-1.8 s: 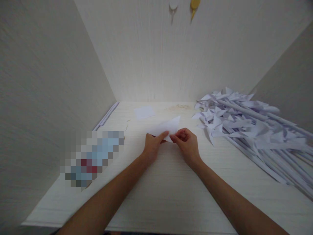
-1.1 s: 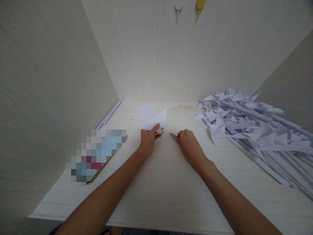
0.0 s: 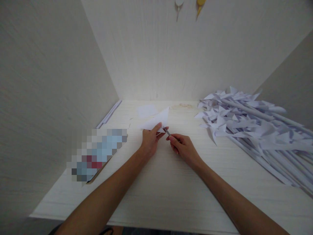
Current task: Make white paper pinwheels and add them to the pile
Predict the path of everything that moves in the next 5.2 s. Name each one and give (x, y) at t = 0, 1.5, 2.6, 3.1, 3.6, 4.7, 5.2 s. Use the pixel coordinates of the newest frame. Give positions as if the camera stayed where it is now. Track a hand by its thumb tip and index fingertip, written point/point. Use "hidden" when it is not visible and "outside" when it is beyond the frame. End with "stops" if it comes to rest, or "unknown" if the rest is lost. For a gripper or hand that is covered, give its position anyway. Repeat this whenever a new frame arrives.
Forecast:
white paper square with diagonal cuts: (157, 120) (164, 121) (161, 118) (163, 119) (163, 120) (156, 117) (153, 117)
small metal thread snips: (169, 134) (178, 134) (183, 133) (183, 133) (184, 132) (177, 136) (169, 139)
left hand: (162, 124)/(160, 123) (167, 125)/(164, 124) (172, 127)/(167, 124) (173, 129)/(169, 127) (172, 128)/(168, 129) (166, 124)/(164, 125) (164, 122)/(161, 123)
right hand: (169, 136)/(169, 144) (168, 136)/(170, 137) (173, 136)/(174, 135) (168, 137)/(173, 139) (171, 134)/(173, 137) (176, 130)/(171, 137) (167, 137)/(164, 144)

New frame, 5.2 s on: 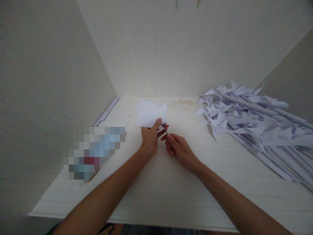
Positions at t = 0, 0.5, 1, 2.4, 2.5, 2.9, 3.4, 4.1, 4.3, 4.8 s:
white paper square with diagonal cuts: (151, 114) (151, 114) (151, 112) (166, 121) (165, 122) (163, 120) (167, 121) stops
small metal thread snips: (168, 136) (168, 135) (173, 132) (180, 129) (179, 129) (182, 129) (183, 129) stops
left hand: (162, 119)/(160, 120) (162, 119)/(161, 120) (163, 118)/(159, 118) (173, 125)/(170, 123) (171, 124)/(167, 123) (169, 123)/(165, 123) (173, 127)/(170, 126) (173, 126)/(169, 124) stops
right hand: (166, 134)/(162, 141) (167, 134)/(165, 141) (167, 133)/(168, 139) (170, 131)/(176, 140) (169, 133)/(173, 141) (171, 132)/(170, 133) (170, 131)/(174, 136) (171, 129)/(176, 137) stops

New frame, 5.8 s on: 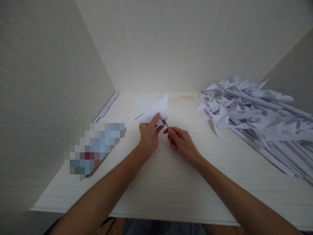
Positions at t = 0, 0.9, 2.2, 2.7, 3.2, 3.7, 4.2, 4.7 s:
white paper square with diagonal cuts: (156, 110) (159, 109) (167, 113) (161, 111) (166, 112) (166, 109) (167, 111) (151, 108)
small metal thread snips: (168, 127) (182, 126) (181, 124) (185, 123) (187, 121) (185, 121) (187, 122) (168, 128)
left hand: (161, 114)/(157, 113) (164, 114)/(160, 113) (174, 121)/(170, 120) (172, 120)/(169, 120) (175, 122)/(171, 123) (174, 121)/(171, 121) (176, 124)/(173, 124) (162, 114)/(159, 113)
right hand: (167, 129)/(164, 136) (168, 129)/(170, 130) (171, 127)/(177, 134) (171, 127)/(175, 129) (178, 120)/(175, 129) (173, 123)/(176, 130) (173, 127)/(181, 132) (167, 129)/(163, 136)

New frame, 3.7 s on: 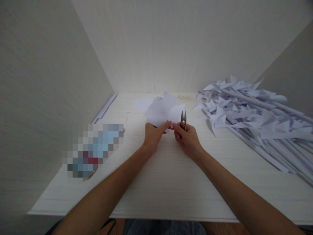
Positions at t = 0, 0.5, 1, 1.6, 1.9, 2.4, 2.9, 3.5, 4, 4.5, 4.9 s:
white paper square with diagonal cuts: (164, 110) (165, 111) (150, 109) (150, 110) (150, 110) (151, 110) (151, 111) (120, 101) (83, 96) (96, 95) (152, 109)
small metal thread snips: (183, 121) (185, 122) (167, 128) (169, 130) (169, 130) (169, 130) (169, 130) (175, 126) stops
small thin metal pin: (126, 120) (126, 120) (126, 120) (126, 120) (126, 120) (126, 120) (126, 120) hidden hidden (124, 121) (170, 130)
left hand: (172, 122)/(170, 121) (174, 124)/(171, 124) (160, 115)/(157, 114) (160, 115)/(157, 114) (160, 115)/(157, 114) (161, 116)/(158, 115) (161, 116)/(159, 115) (128, 104)/(127, 103) (92, 104)/(91, 103) (109, 103)/(107, 103) (163, 117)/(160, 118)
right hand: (172, 123)/(175, 130) (171, 127)/(179, 132) (166, 129)/(162, 136) (166, 129)/(164, 136) (166, 129)/(164, 137) (167, 129)/(164, 137) (167, 128)/(166, 137) (183, 131)/(176, 125) (146, 121)/(143, 122) (134, 123)/(133, 125) (173, 129)/(175, 128)

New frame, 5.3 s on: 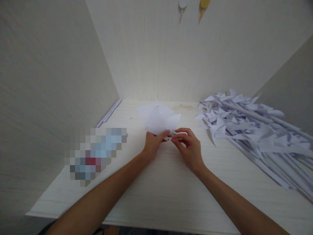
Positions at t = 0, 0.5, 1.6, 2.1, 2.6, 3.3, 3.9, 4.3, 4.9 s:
white paper square with diagonal cuts: (161, 119) (162, 120) (161, 120) (165, 123) (166, 125) (167, 126) (170, 130) (169, 128) (171, 122)
left hand: (171, 131)/(169, 130) (172, 131)/(169, 133) (171, 130)/(166, 128) (174, 134)/(170, 132) (161, 125)/(160, 125) (169, 128)/(166, 128) (173, 132)/(170, 132) (173, 132)/(170, 132) (164, 125)/(161, 125)
right hand: (172, 139)/(171, 140) (170, 142)/(170, 142) (175, 139)/(174, 139) (169, 140)/(174, 145) (172, 139)/(177, 143) (172, 135)/(171, 140) (167, 142)/(169, 145) (169, 139)/(171, 146) (175, 135)/(177, 140)

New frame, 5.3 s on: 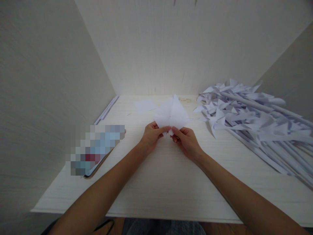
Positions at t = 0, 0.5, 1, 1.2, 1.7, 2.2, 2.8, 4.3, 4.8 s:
white paper square with diagonal cuts: (172, 114) (172, 115) (173, 116) (170, 114) (171, 115) (167, 124) (167, 123) (164, 119) (165, 119)
left hand: (172, 127)/(169, 124) (172, 126)/(167, 123) (173, 127)/(168, 124) (173, 127)/(168, 124) (163, 119)/(159, 118) (172, 128)/(169, 126) (173, 126)/(170, 127) (171, 125)/(166, 124) (171, 125)/(166, 124)
right hand: (172, 126)/(174, 134) (169, 131)/(171, 136) (166, 136)/(170, 140) (166, 134)/(170, 138) (168, 135)/(171, 138) (178, 124)/(180, 129) (167, 133)/(169, 139) (174, 128)/(177, 127) (174, 128)/(176, 127)

